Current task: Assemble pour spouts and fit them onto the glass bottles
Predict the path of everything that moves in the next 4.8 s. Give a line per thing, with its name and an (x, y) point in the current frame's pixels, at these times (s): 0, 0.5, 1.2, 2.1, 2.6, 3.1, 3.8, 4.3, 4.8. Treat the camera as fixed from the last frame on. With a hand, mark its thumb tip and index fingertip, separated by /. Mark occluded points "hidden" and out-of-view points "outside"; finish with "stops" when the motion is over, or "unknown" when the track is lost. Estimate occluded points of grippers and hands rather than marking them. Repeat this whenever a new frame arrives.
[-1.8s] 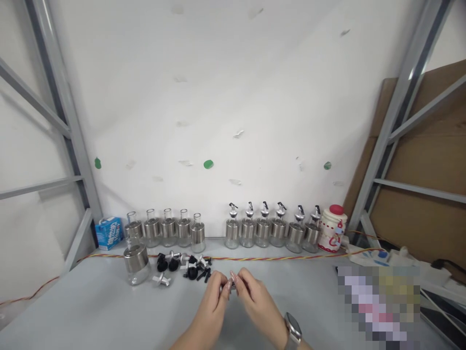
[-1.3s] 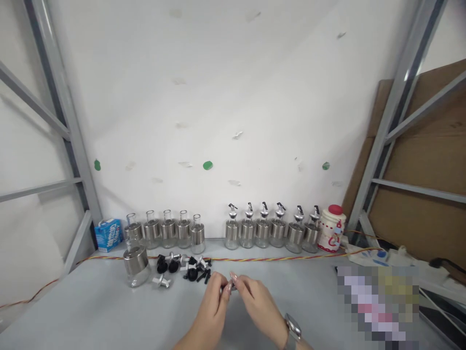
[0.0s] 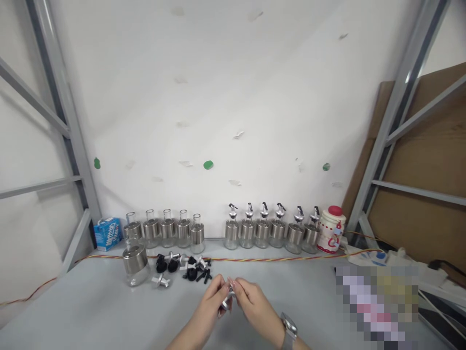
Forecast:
glass bottle with steel sleeve: (135, 263) (135, 263) (135, 263) (135, 263) (135, 263) (135, 263) (133, 268) (132, 262) (213, 272)
silver pour spout with black lever: (226, 299) (225, 295) (215, 297) (135, 240) (131, 230) (131, 236) (131, 239) (133, 237) (218, 250)
left hand: (230, 282)/(225, 296) (226, 277)/(223, 290) (223, 268)/(218, 295) (147, 234)/(145, 232) (135, 223)/(138, 223) (133, 232)/(136, 229) (135, 237)/(139, 233) (148, 257)/(139, 250) (217, 279)/(214, 253)
right hand: (233, 281)/(238, 300) (233, 275)/(228, 291) (239, 268)/(237, 303) (242, 267)/(244, 287) (240, 268)/(243, 285) (239, 270)/(243, 289) (237, 273)/(241, 292) (231, 272)/(230, 289) (210, 260)/(212, 255)

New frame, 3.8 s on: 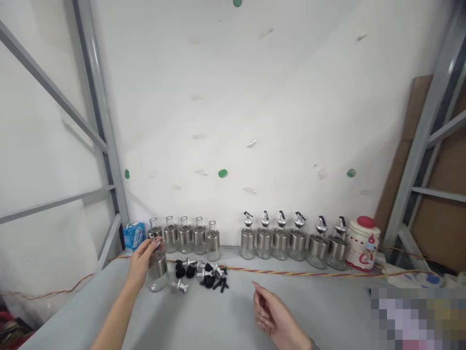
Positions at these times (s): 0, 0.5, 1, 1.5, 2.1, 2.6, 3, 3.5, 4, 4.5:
glass bottle with steel sleeve: (157, 270) (156, 264) (229, 281) (230, 246) stops
silver pour spout with black lever: (154, 243) (156, 241) (234, 259) (232, 224) stops
silver spout body: (217, 270) (217, 270) hidden hidden (218, 265) (226, 256) (250, 284) (252, 287) stops
silver spout body: (180, 286) (180, 286) (180, 286) (180, 286) (180, 286) (180, 286) (187, 275) hidden hidden hidden
left hand: (158, 241)/(161, 238) (169, 261)/(161, 254) (234, 289)/(230, 262) (190, 256)/(188, 253) (205, 273)/(208, 267) (183, 259)/(182, 264) (192, 281)/(190, 269) (197, 283)/(192, 264) (201, 277)/(209, 269) (211, 277)/(210, 274)
right hand: (254, 284)/(259, 305) (248, 283)/(248, 301) (226, 268)/(228, 263) (227, 228)/(231, 228) (215, 266)/(216, 260) (229, 255)/(227, 255) (258, 280)/(253, 282) (259, 279)/(253, 280) (257, 281)/(251, 282) (258, 279)/(249, 282)

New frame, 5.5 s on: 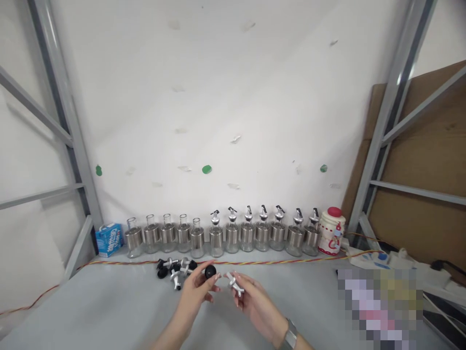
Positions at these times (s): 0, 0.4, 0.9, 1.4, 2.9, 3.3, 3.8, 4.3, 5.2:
silver spout body: (235, 285) (230, 288) (225, 286) (226, 284) (229, 293) (232, 294) (236, 303) (239, 300) (229, 301)
black rubber stopper: (210, 271) (215, 279) (216, 279) (220, 283) (223, 293) (228, 295) (231, 304) (233, 300) (225, 304)
left hand: (218, 274)/(214, 262) (215, 272)/(220, 270) (214, 270)/(219, 273) (220, 279)/(221, 281) (225, 282)/(226, 297) (227, 286)/(225, 303) (239, 305)/(236, 319) (228, 307)/(230, 308) (228, 284)/(226, 303)
right hand: (237, 275)/(231, 276) (234, 276)/(227, 275) (232, 282)/(230, 271) (234, 283)/(235, 274) (230, 286)/(233, 300) (234, 284)/(238, 298) (239, 286)/(241, 300) (234, 286)/(236, 300) (236, 293)/(233, 303)

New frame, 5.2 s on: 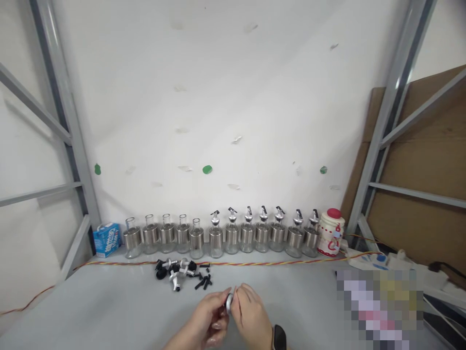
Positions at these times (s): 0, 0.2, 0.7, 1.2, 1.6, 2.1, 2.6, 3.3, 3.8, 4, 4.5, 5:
silver spout body: (229, 302) (232, 290) (237, 298) hidden hidden hidden (229, 285) (231, 287) (232, 288) (226, 290) (235, 276) (236, 274)
black rubber stopper: (225, 305) (229, 292) (231, 299) (236, 323) (233, 307) (231, 307) (233, 295) (230, 299) (235, 288) (231, 289) (233, 283) (233, 284)
left hand: (228, 285)/(226, 304) (228, 286)/(228, 301) (232, 305)/(228, 307) (236, 303)/(239, 324) (232, 293)/(231, 313) (229, 292)/(231, 308) (236, 310)/(230, 302) (231, 304)/(223, 303) (237, 310)/(230, 303) (231, 297)/(228, 300) (204, 271)/(205, 270) (186, 270)/(190, 264)
right hand: (236, 295)/(233, 305) (236, 282)/(235, 296) (232, 277)/(235, 296) (224, 301)/(220, 325) (234, 280)/(231, 297) (231, 285)/(232, 306) (237, 280)/(235, 295) (230, 282)/(229, 305) (237, 273)/(232, 302) (235, 275)/(230, 300) (241, 273)/(231, 281) (241, 275)/(233, 274)

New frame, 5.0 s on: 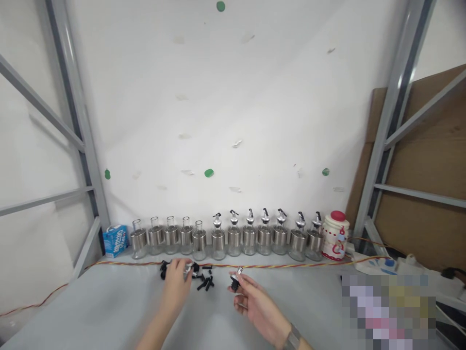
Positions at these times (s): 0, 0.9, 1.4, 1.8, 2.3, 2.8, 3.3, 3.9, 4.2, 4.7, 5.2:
silver spout body: (237, 275) (230, 284) (229, 286) (229, 285) (224, 294) (225, 295) (225, 296) (229, 287) (226, 290) (226, 295) (233, 282)
black rubber stopper: (234, 285) (230, 294) (230, 298) (230, 298) (230, 303) (232, 301) (232, 302) (234, 296) (232, 299) (231, 303) (236, 293)
small black spout cap: hidden hidden hidden hidden (219, 281) (220, 287) (220, 289) (225, 279) (223, 282) (223, 287) (233, 274)
left hand: (189, 271)/(193, 265) (205, 281)/(209, 280) (206, 280)/(211, 272) (205, 278)/(211, 279) (219, 276)/(220, 271) (221, 280)/(224, 279) (221, 285)/(224, 285) (232, 311)/(228, 271) (229, 306)/(229, 278) (228, 310)/(227, 288) (211, 289)/(214, 272)
right hand: (242, 277)/(235, 275) (234, 280)/(228, 289) (232, 282)/(228, 292) (232, 284)/(226, 294) (229, 287)/(223, 298) (233, 282)/(223, 302) (233, 280)/(224, 299) (236, 279)/(227, 289) (235, 282)/(227, 292) (233, 285)/(225, 297) (237, 278)/(233, 289)

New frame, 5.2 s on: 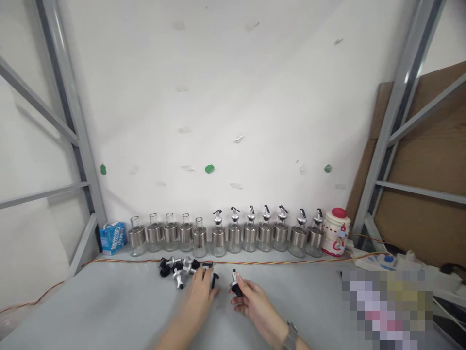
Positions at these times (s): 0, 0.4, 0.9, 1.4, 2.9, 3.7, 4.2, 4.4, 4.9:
silver spout body: (234, 279) (233, 280) (232, 280) (230, 282) (227, 293) stops
small black spout cap: (234, 271) (232, 272) (231, 272) (230, 272) (218, 293) hidden hidden hidden hidden
black spout lever: (214, 280) (215, 278) (212, 280) (210, 274) (222, 281) (223, 281) (225, 279) stops
left hand: (212, 286)/(214, 269) (207, 282)/(214, 275) (204, 285)/(210, 279) (210, 275)/(212, 277) (221, 278)/(221, 274) (221, 277)/(225, 275) (221, 276)/(223, 273) (223, 276)/(224, 274) (224, 280)/(224, 277)
right hand: (238, 275)/(234, 285) (238, 275)/(233, 287) (237, 276)/(232, 287) (236, 279)/(229, 284) (225, 304)/(224, 288) (226, 294)/(225, 288) (225, 298)/(230, 287) stops

